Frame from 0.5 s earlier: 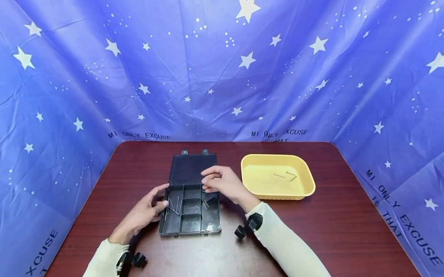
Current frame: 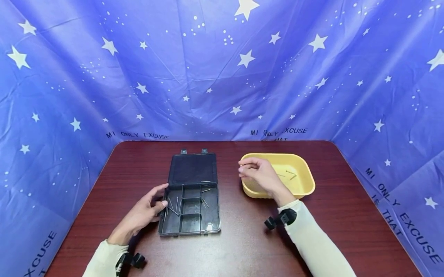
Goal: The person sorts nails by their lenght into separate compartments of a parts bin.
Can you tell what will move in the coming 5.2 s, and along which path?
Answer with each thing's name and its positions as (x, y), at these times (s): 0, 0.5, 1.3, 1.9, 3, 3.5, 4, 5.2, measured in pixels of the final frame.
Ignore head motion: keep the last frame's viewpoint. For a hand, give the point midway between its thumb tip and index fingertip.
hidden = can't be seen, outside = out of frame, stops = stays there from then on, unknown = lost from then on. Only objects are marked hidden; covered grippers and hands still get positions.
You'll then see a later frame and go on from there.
long silver nail: hidden hidden (279, 177) (278, 176) (269, 155) (267, 145) (265, 145) (210, 174)
right hand: (242, 168) (272, 164) (281, 176) (279, 176) (271, 153) (268, 144) (267, 141) (210, 170)

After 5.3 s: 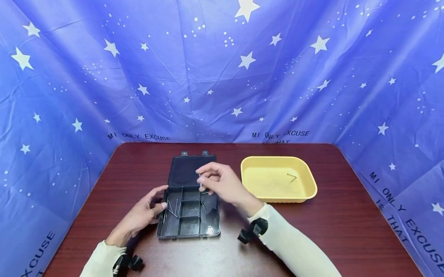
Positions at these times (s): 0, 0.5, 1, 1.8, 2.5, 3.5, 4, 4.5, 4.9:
long silver nail: (201, 182) (175, 198) (170, 205) stops
short brass nail: (291, 175) (291, 175) (291, 175) (291, 175) hidden hidden hidden (281, 173) (274, 165)
right hand: (200, 177) (174, 193) (174, 194) (218, 170) (270, 163) (290, 175) (289, 175) (284, 170) (278, 162)

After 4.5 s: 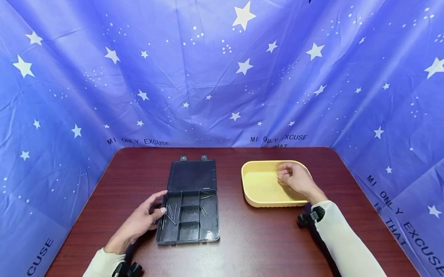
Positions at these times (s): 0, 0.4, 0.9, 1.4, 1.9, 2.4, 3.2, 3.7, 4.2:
short brass nail: (279, 176) (272, 168) (267, 160) (263, 151) (261, 150) (241, 164) (208, 199) (204, 210) (204, 210)
right hand: (282, 174) (276, 166) (270, 157) (266, 146) (264, 146) (244, 162) (210, 199) (212, 200) (227, 193)

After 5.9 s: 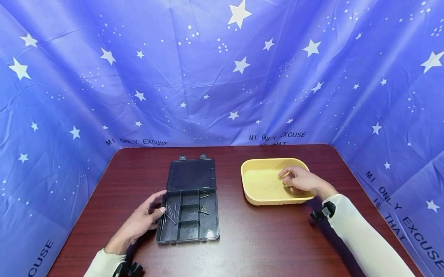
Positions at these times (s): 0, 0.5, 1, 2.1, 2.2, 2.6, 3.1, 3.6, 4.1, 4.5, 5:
short brass nail: hidden hidden hidden hidden hidden (270, 175) (263, 160) (257, 151) (254, 150) (230, 170) (210, 193)
right hand: (285, 181) (283, 181) (290, 194) (282, 189) (281, 188) (273, 174) (266, 158) (261, 149) (258, 151) (234, 169) (214, 195)

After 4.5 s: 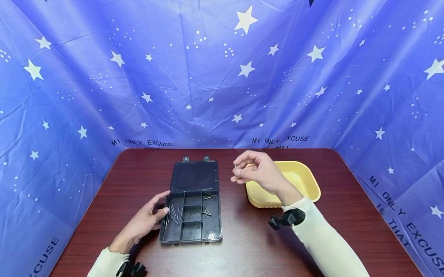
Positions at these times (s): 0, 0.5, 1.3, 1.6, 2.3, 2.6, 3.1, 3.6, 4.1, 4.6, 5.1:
black plastic parts bin with hinged lid: (194, 202) (194, 202) (194, 202) (193, 201) (193, 200) (193, 198) (192, 201) (190, 214) (190, 219) (194, 213) (194, 212)
short brass nail: (235, 170) (214, 194) (208, 196) (207, 198) (207, 198) (207, 198) (207, 198) (207, 198) hidden hidden hidden
left hand: (171, 202) (171, 202) (170, 201) (167, 191) (171, 183) (170, 180) (165, 184) (159, 194) (159, 210) (167, 217) (170, 217)
right hand: (238, 170) (218, 196) (216, 198) (217, 187) (219, 179) (221, 176) (225, 180) (224, 194) (225, 211) (222, 219) (220, 218)

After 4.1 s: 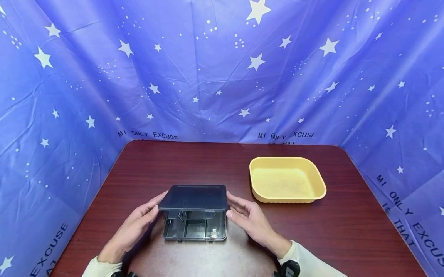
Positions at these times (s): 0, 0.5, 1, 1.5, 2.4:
black plastic parts bin with hinged lid: (195, 212) (199, 206) (199, 204) stops
left hand: (166, 201) (173, 209) (176, 209) (182, 213) (183, 211)
right hand: (231, 205) (227, 213) (225, 212) (221, 211) (223, 208)

